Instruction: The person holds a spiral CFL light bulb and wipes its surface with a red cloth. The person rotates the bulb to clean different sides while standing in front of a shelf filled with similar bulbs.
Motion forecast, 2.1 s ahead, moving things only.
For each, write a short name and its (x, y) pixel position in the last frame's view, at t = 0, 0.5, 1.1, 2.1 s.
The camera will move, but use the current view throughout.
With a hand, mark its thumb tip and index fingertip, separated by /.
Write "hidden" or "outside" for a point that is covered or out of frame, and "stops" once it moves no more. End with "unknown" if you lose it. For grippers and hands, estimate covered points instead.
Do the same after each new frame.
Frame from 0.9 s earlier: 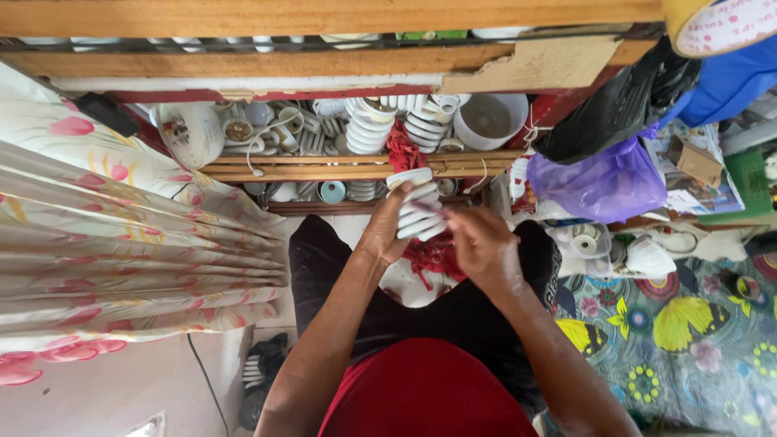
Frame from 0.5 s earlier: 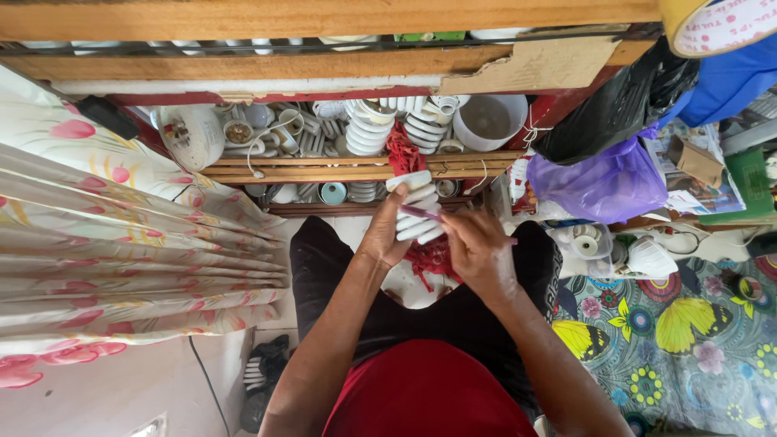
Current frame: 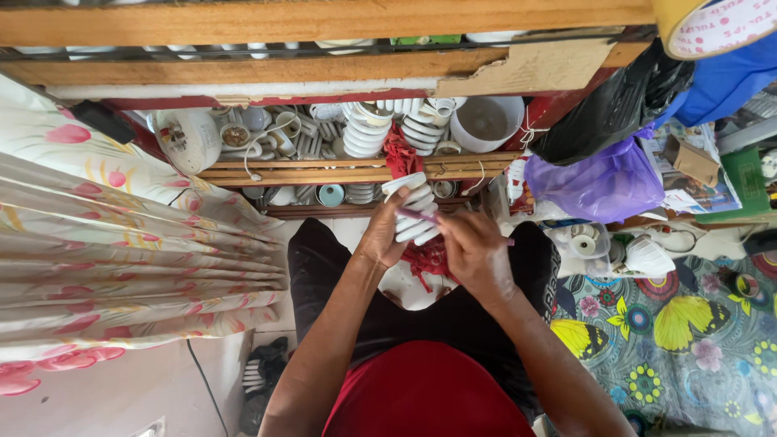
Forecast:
purple toothbrush: (432, 220) (439, 216) (432, 224) (457, 200)
right hand: (454, 221)/(442, 214) (465, 221)/(453, 214) (441, 226)/(437, 216) (467, 217)/(459, 212)

